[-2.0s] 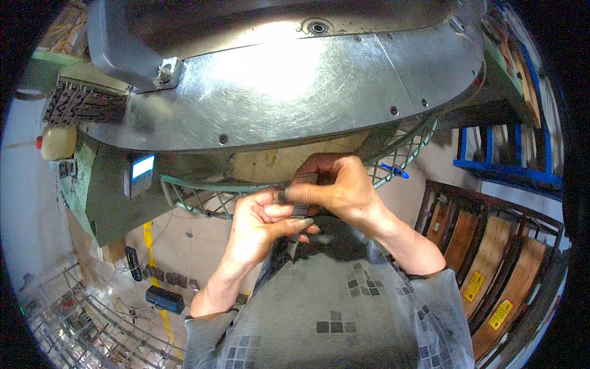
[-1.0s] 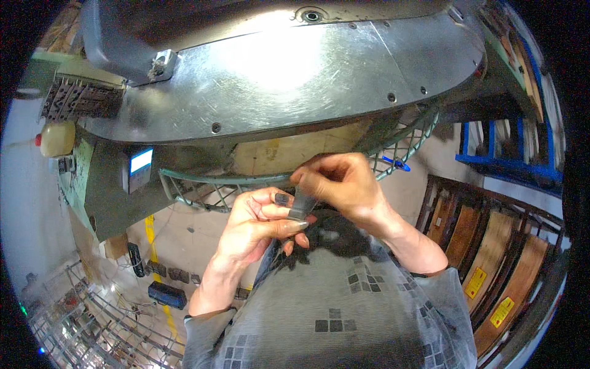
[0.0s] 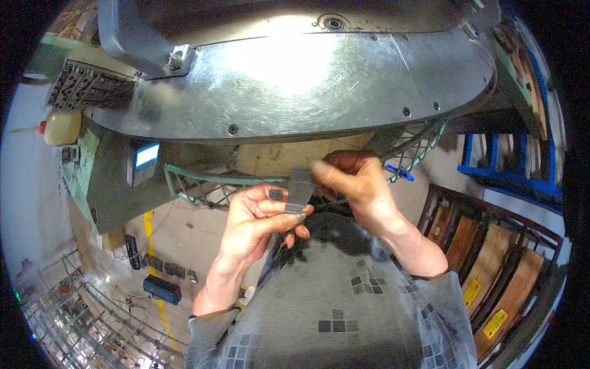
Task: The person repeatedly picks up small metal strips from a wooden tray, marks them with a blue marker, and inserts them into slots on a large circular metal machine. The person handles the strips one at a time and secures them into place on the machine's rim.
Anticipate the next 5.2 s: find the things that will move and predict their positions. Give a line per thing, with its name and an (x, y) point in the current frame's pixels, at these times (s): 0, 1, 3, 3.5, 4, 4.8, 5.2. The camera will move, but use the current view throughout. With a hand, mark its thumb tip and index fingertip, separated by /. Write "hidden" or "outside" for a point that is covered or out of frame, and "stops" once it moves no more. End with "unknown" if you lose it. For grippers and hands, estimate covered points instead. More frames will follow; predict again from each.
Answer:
bundle of thin metal strips: (297, 203) (327, 220) (353, 233) (351, 229) stops
left hand: (293, 216)/(291, 197) (333, 229)/(330, 209) (356, 241)/(356, 219) (352, 239)/(353, 214) (349, 240)/(350, 214) (350, 242)/(351, 217) (355, 238)/(352, 217)
right hand: (309, 177)/(307, 177) (335, 194)/(332, 192) (360, 214)/(355, 209) (362, 208)/(363, 201) (360, 209)/(364, 200) (364, 213)/(367, 206) (355, 219)/(351, 210)

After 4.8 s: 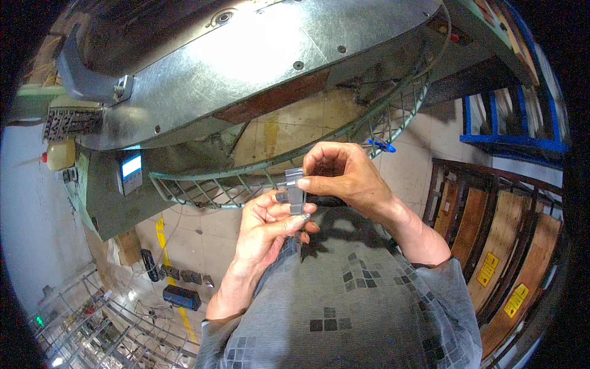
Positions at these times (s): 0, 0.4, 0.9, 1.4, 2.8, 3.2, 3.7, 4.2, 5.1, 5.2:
bundle of thin metal strips: (296, 204) (301, 204) (307, 202) (306, 196) outside outside outside outside hidden hidden
left hand: (298, 217)/(298, 191) (307, 213)/(302, 192) (313, 210)/(307, 190) (311, 207)/(305, 189) outside outside outside outside outside outside
right hand: (302, 184)/(307, 177) (300, 193)/(299, 185) (300, 181)/(297, 178) (298, 181)/(295, 177) outside outside outside outside outside outside

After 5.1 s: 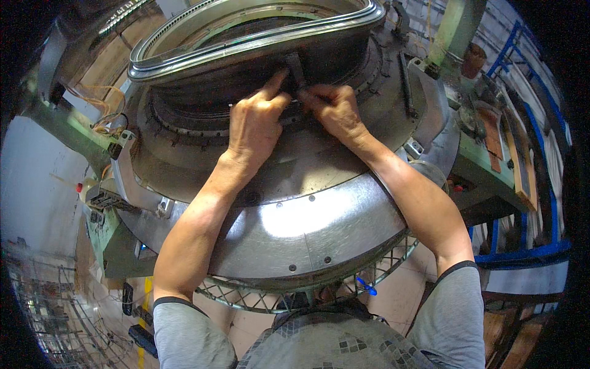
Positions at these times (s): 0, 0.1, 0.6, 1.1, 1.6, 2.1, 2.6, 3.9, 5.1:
left hand: (269, 113)/(284, 99) (270, 113)/(284, 100) (271, 112)/(285, 102) (269, 109)/(286, 100) (274, 111)/(287, 103) (274, 110)/(288, 103) (276, 109)/(289, 104) (274, 109)/(290, 103) (256, 99)/(290, 64)

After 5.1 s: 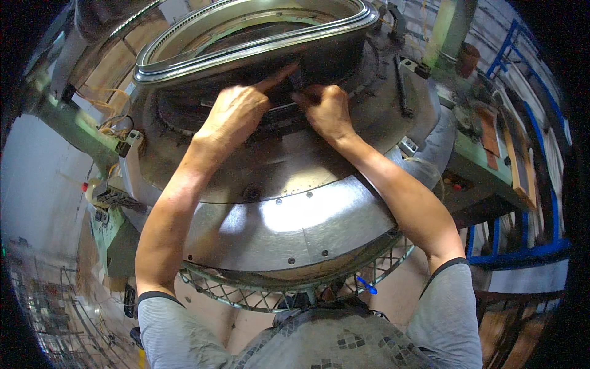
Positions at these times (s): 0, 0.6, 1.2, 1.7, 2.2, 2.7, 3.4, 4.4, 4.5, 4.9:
bundle of thin metal strips: hidden hidden hidden hidden hidden (268, 103) (270, 108) (293, 92) (290, 83) hidden
thin metal strip: (297, 79) (302, 91) (300, 91) (302, 87) hidden hidden hidden hidden hidden hidden
left hand: (256, 102)/(288, 68) (259, 107)/(285, 91) (260, 110)/(294, 84) (256, 102)/(265, 102) (257, 91)/(257, 95) (278, 107)/(277, 97) (273, 110)/(272, 101) (295, 86)/(294, 80) (297, 84)/(295, 79) (284, 106)/(296, 99)
right hand: (295, 96)/(303, 96) (315, 117)/(312, 110) (311, 121)/(311, 115) (307, 106)/(311, 107) (294, 74)/(319, 68) (293, 66)/(288, 73) (298, 77)/(291, 75) (311, 94)/(309, 95) (313, 93)/(311, 92) (315, 95)/(313, 94)

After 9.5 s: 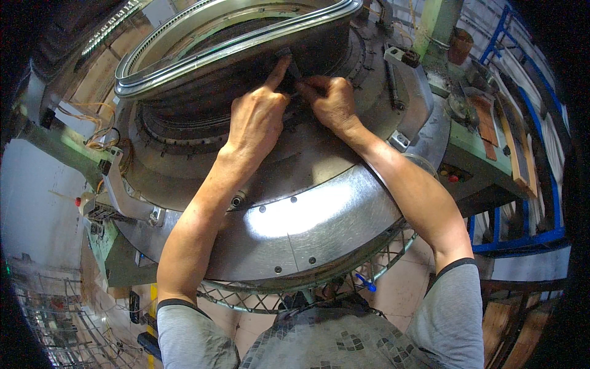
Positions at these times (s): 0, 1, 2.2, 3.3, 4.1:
left hand: (267, 109)/(279, 101) (259, 99)/(269, 87) (251, 88)/(254, 89) (260, 107)/(260, 94) (297, 93)/(297, 78)
right hand: (297, 87)/(300, 83) (295, 89)/(301, 84) (288, 87)/(296, 86) (290, 63)/(283, 65) (306, 85)/(304, 88)

